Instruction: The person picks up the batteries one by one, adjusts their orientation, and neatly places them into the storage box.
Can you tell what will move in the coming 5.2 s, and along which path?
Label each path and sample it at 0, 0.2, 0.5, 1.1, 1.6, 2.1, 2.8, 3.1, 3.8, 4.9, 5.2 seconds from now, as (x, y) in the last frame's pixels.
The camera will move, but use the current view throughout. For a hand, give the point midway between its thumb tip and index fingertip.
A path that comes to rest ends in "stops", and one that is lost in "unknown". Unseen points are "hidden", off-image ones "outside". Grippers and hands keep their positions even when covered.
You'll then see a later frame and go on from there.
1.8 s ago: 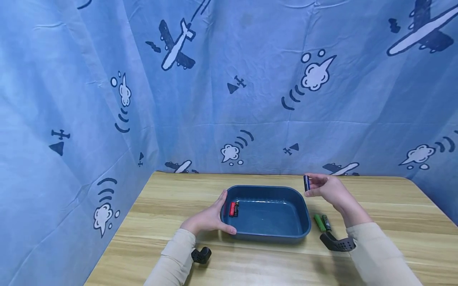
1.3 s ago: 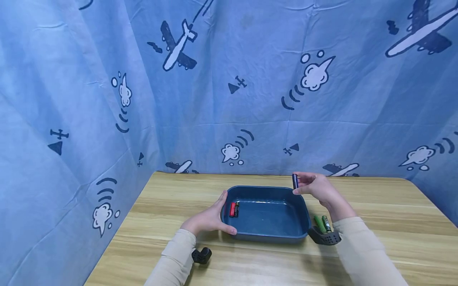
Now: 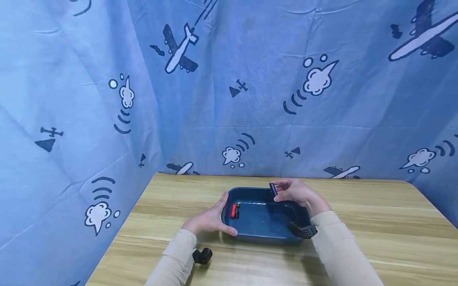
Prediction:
dark blue battery: (273, 190) (270, 192) (267, 193) (263, 190) (255, 194) (250, 196) (245, 204) (244, 206) (241, 212) stops
right hand: (280, 191) (277, 194) (274, 194) (270, 192) (262, 194) (257, 196) (251, 204) (250, 207) (250, 210) (253, 201) (280, 179)

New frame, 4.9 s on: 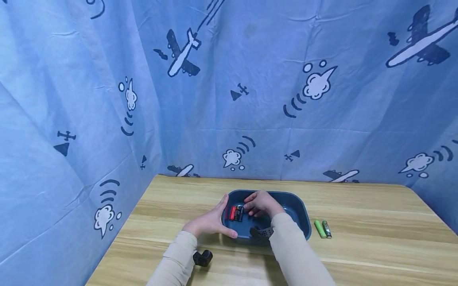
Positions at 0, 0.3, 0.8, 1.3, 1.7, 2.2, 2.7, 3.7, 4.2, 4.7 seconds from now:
green, black and silver battery: (326, 229) (326, 229) (326, 229) (326, 229) (326, 229) (327, 229) (332, 221) (312, 198) (297, 194) (288, 195)
right hand: (252, 203) (279, 182) (330, 208) (332, 222) (331, 229) (331, 230) (336, 222) (315, 199) (300, 194) (291, 195)

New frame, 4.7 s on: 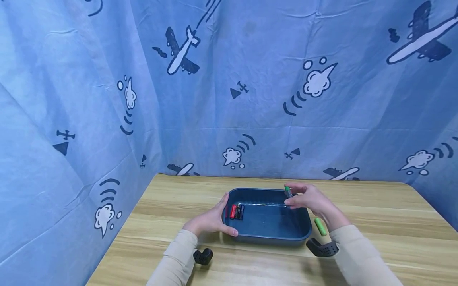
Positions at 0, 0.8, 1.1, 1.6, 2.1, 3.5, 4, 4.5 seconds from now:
green, black and silver battery: (288, 193) (279, 197) (276, 197) (266, 188) (255, 192) (249, 204) (247, 208) (247, 210)
right hand: (291, 193) (284, 197) (280, 196) (272, 188) (260, 191) (254, 204) (252, 208) (252, 210)

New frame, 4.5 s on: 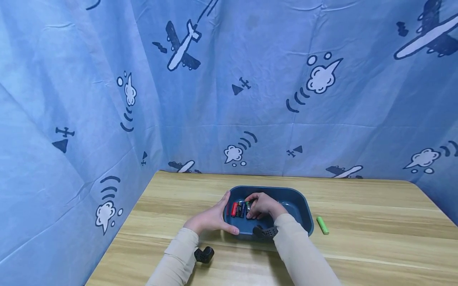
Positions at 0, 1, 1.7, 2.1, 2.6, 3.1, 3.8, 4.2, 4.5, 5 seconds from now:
light green battery: (323, 226) (323, 226) (323, 226) (323, 226) (323, 226) (323, 226) (323, 225) (324, 223) (323, 214) (320, 196)
right hand: (254, 208) (252, 209) (252, 208) (254, 208) (292, 183) (326, 214) (326, 227) (327, 224) (327, 216) (323, 197)

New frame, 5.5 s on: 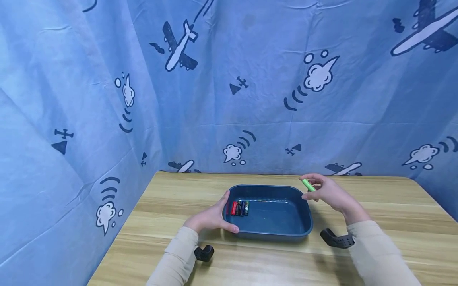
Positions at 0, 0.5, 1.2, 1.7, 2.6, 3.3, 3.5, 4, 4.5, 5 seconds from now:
light green battery: (308, 186) (296, 187) (287, 187) (277, 185) (263, 183) (257, 188) (256, 190) (253, 194) (252, 199) (253, 204)
right hand: (308, 187) (301, 187) (293, 186) (282, 183) (268, 182) (262, 187) (261, 189) (259, 194) (258, 200) (258, 204)

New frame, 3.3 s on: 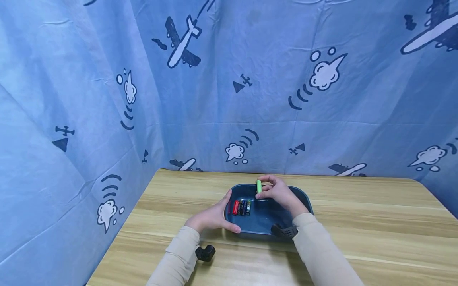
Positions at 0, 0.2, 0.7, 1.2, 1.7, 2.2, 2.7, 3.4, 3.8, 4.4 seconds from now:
light green battery: (259, 188) (258, 190) (255, 194) (254, 199) (256, 204) (255, 205) stops
right hand: (265, 187) (264, 189) (262, 194) (260, 200) (260, 204) (260, 206) (260, 207) (261, 207) (259, 205) (259, 203)

